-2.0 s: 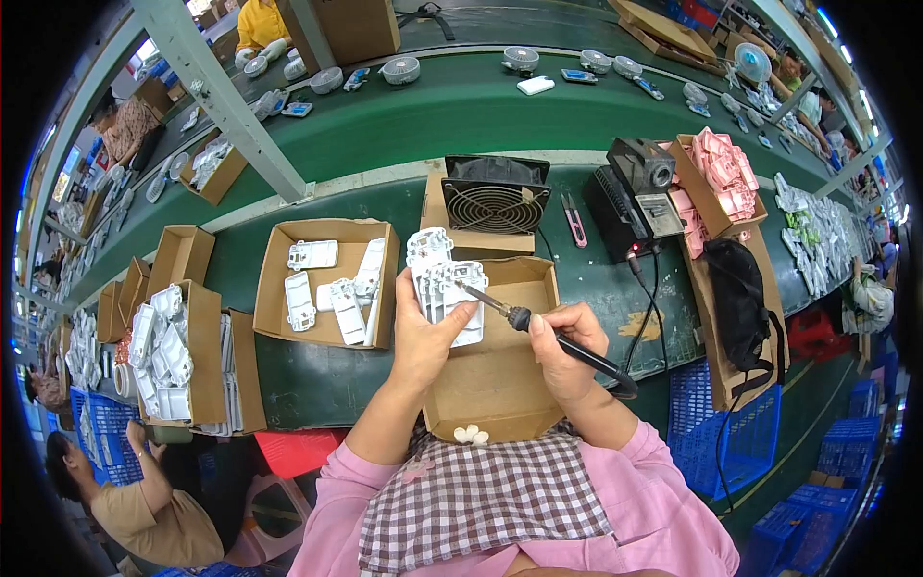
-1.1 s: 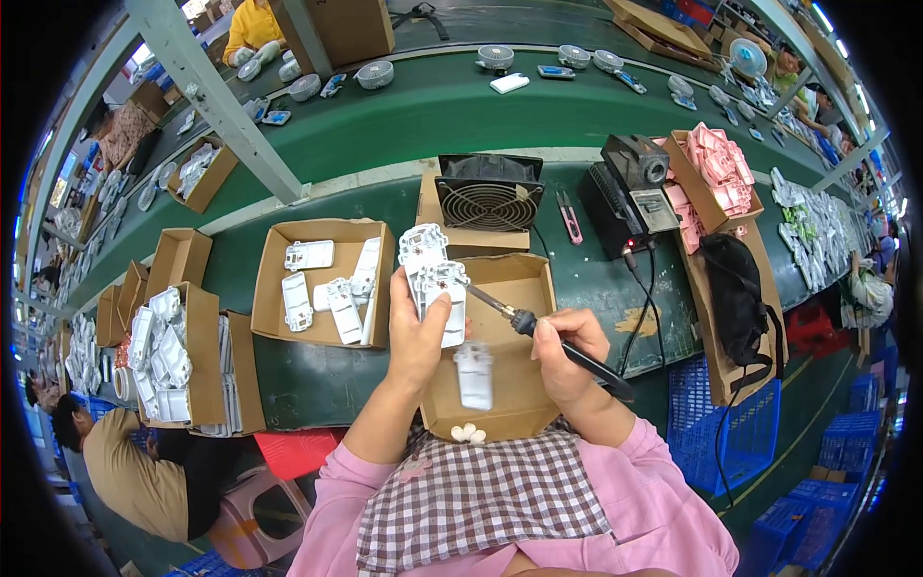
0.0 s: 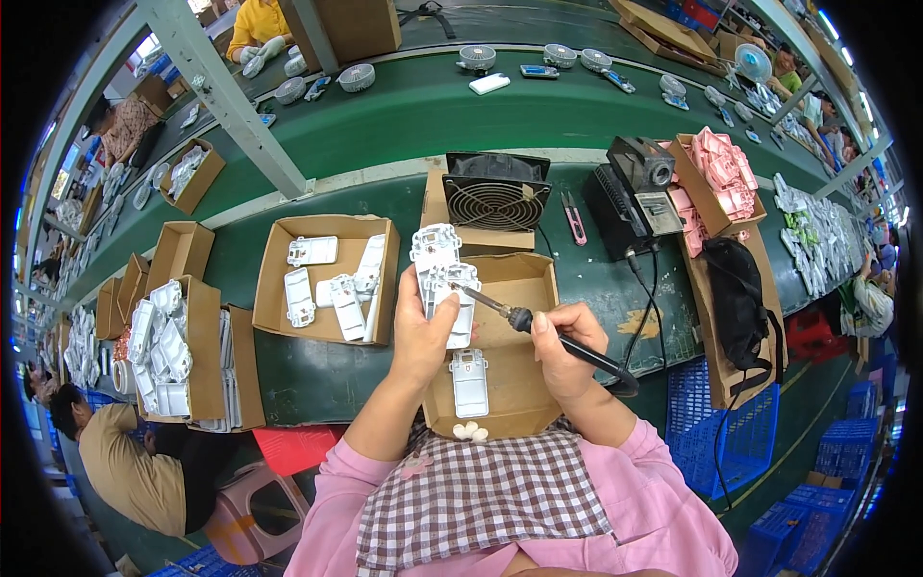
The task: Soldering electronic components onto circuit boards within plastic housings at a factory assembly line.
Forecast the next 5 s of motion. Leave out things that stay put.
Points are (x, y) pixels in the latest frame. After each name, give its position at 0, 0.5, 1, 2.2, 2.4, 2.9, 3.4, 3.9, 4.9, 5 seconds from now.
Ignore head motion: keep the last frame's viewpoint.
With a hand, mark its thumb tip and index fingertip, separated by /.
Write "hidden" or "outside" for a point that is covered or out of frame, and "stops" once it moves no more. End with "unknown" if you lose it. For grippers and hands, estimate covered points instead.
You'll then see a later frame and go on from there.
black-handled soldering iron: (539, 330) (537, 330) (551, 330) (532, 333) (535, 331) (533, 330) (534, 330) (552, 330) (582, 311) (607, 298)
stack of white plastic housings: (440, 274) (443, 275) (443, 272) (440, 274) (442, 275) (449, 275) (449, 276) (456, 279) (414, 275) (396, 252)
white plastic housing: hidden hidden (460, 303) (512, 359) stops
white plastic housing: hidden hidden hidden hidden hidden hidden (448, 309) (472, 358) (472, 343) (472, 343)
left hand: (453, 297)/(438, 266) (455, 298)/(440, 266) (460, 298)/(437, 262) (445, 290)/(441, 270) (446, 291)/(442, 272) (452, 293)/(448, 274) (454, 296)/(450, 275) (453, 285)/(462, 282) (437, 291)/(410, 255) (417, 268)/(390, 232)
right hand: (536, 317)/(547, 323) (531, 317)/(542, 323) (549, 324)/(557, 323) (521, 321)/(535, 327) (526, 322)/(536, 323) (523, 321)/(534, 322) (524, 322)/(535, 322) (545, 319)/(556, 318) (588, 303)/(594, 309) (618, 289)/(620, 299)

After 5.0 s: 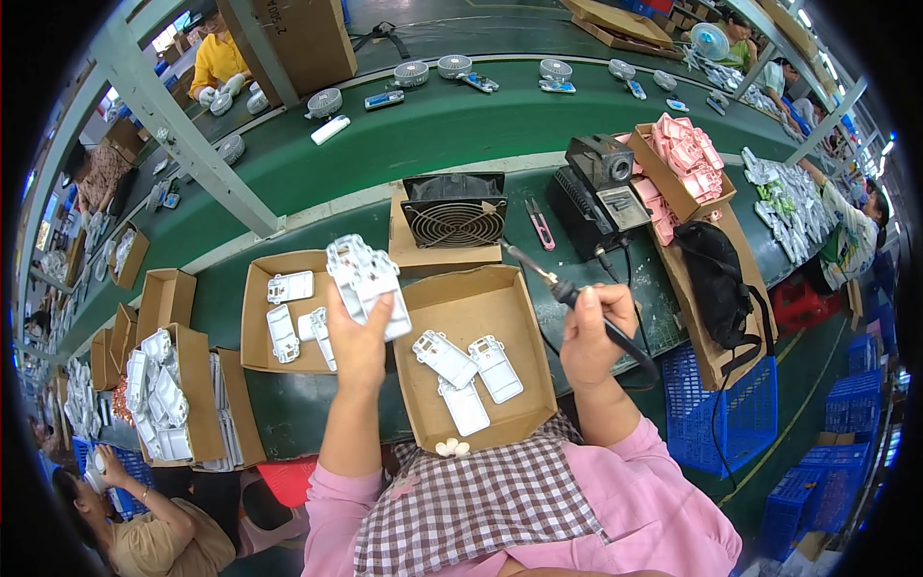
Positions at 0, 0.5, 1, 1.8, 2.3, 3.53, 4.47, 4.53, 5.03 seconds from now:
black-handled soldering iron: (575, 301) (529, 340) (520, 335) (522, 337) (523, 336) (534, 340) stops
stack of white plastic housings: (366, 283) (345, 196) (287, 318) (288, 347) (280, 354) hidden (435, 316) stops
white plastic housing: (381, 300) (372, 235) stops
left hand: (387, 295)/(358, 264) (366, 212)/(336, 200) (293, 324)/(285, 330) (277, 339)/(288, 332) (259, 353)/(270, 330) unknown
right hand: (585, 291)/(590, 301) (528, 328)/(537, 333) (518, 327)/(525, 330) (521, 328)/(529, 333) stops

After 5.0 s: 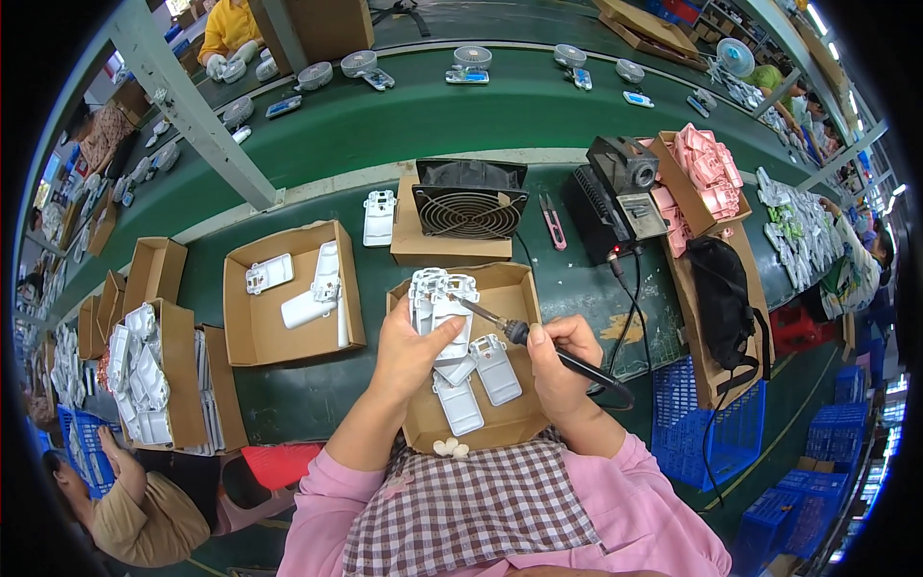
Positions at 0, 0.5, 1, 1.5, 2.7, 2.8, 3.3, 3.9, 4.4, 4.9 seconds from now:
white plastic housing: hidden (457, 314) (482, 343) (493, 316) stops
white plastic housing: hidden hidden hidden hidden hidden hidden (449, 320) (498, 368) stops

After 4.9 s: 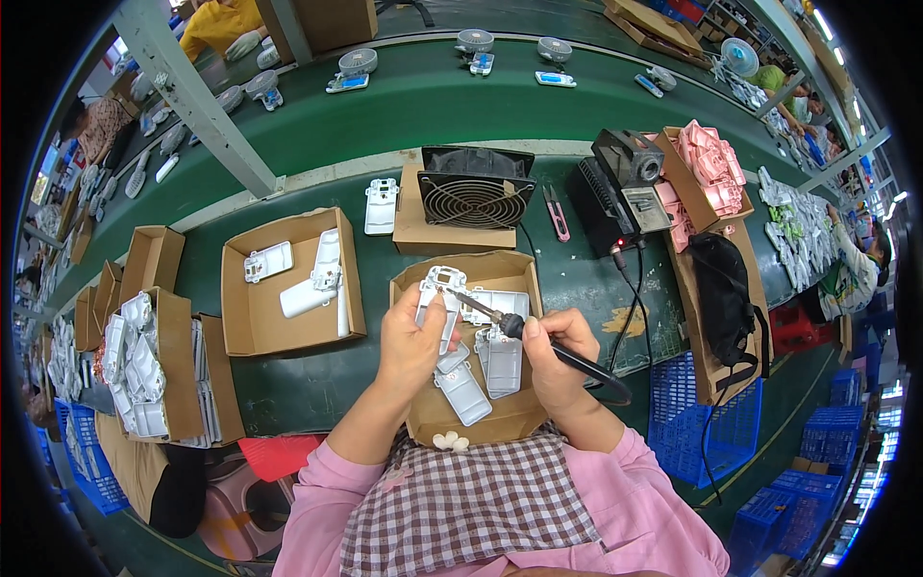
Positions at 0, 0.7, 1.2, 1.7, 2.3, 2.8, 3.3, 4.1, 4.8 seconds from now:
black-handled soldering iron: (532, 339) (531, 338) (551, 330) (546, 327) stops
stack of white plastic housings: (441, 301) (449, 304) (452, 311) (441, 330) stops
stack of white plastic housings: hidden hidden hidden (319, 292) (291, 270) (307, 260) (306, 287) (332, 304) (321, 314)
left hand: (441, 296)/(451, 297) (449, 300)/(457, 298) (454, 316)/(452, 303) (319, 308)/(309, 273) (281, 283)/(281, 266) (308, 261)/(309, 263) (297, 293)/(287, 278) (324, 307)/(321, 298) (284, 272)/(277, 262)
right hand: (525, 324)/(537, 332) (524, 324)/(535, 329) (562, 321)/(568, 333) (553, 317)/(560, 327) stops

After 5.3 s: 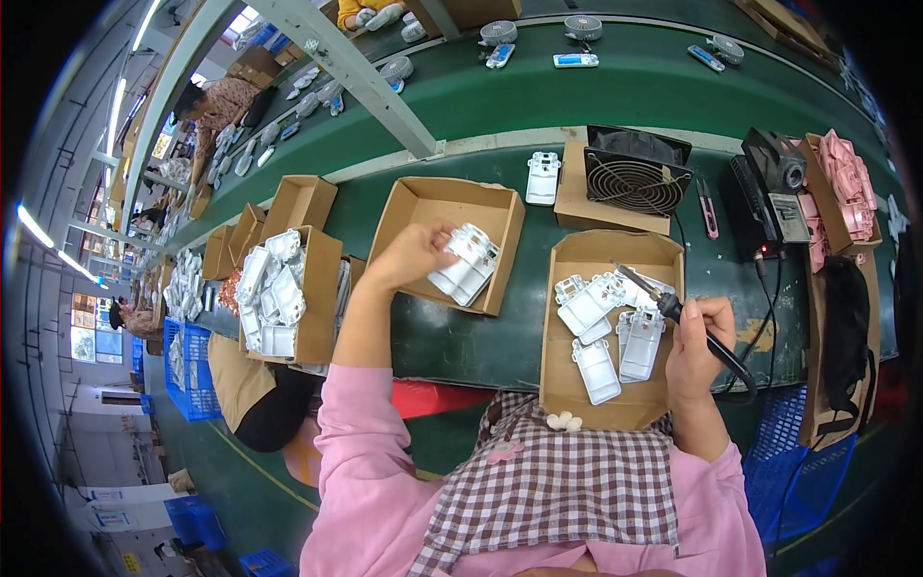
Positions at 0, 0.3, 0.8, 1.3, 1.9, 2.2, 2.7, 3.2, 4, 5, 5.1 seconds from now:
black-handled soldering iron: (682, 319) (682, 318) (685, 319) (681, 343) (677, 332) (676, 331) (678, 332) (678, 332) (686, 334) (687, 345) (684, 345)
stack of white plastic housings: (467, 268) (472, 276) (449, 245) (591, 275) stops
left hand: (455, 263)/(454, 239) (481, 285)/(480, 264) (446, 256)/(489, 221) (615, 292)/(603, 257) (611, 290)/(597, 256) (610, 290)/(596, 255) (611, 290)/(597, 255) (613, 295)/(597, 257) (615, 295)/(599, 258) (604, 281)/(602, 263) (605, 282)/(601, 261)
right hand: (690, 305)/(693, 315) (690, 303)/(693, 315) (693, 308)/(696, 314) (688, 337)/(697, 335) (679, 320)/(685, 328) (677, 319)/(683, 329) (683, 320)/(686, 328) (680, 318)/(684, 326) (696, 322)/(698, 332) (693, 339)/(701, 342) (690, 338)/(698, 343)

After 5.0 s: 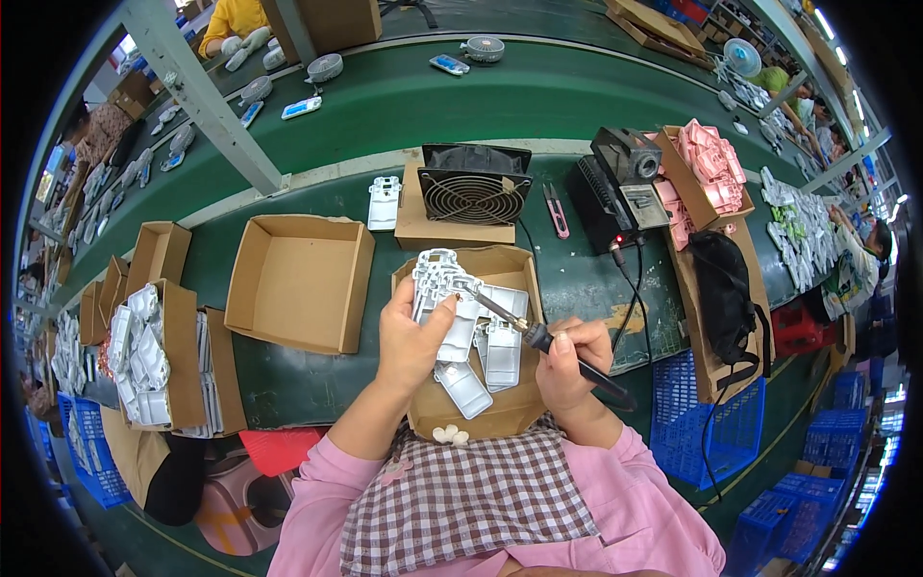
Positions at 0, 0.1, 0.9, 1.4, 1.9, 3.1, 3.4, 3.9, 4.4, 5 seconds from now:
white plastic housing: (460, 322) (460, 323) (470, 348) (470, 348) (470, 348) (470, 348) (470, 348) (470, 348) hidden hidden
white plastic housing: hidden hidden hidden hidden hidden hidden hidden (463, 341) (484, 376) (484, 376)
right hand: (554, 338)/(564, 340) (551, 338)/(561, 341) (540, 334)/(548, 335) (533, 327)/(542, 334) (531, 326)/(539, 332) (534, 330)/(542, 332) (531, 328)/(540, 332) (549, 330)/(556, 334) (535, 324)/(544, 329) (530, 322)/(539, 328)

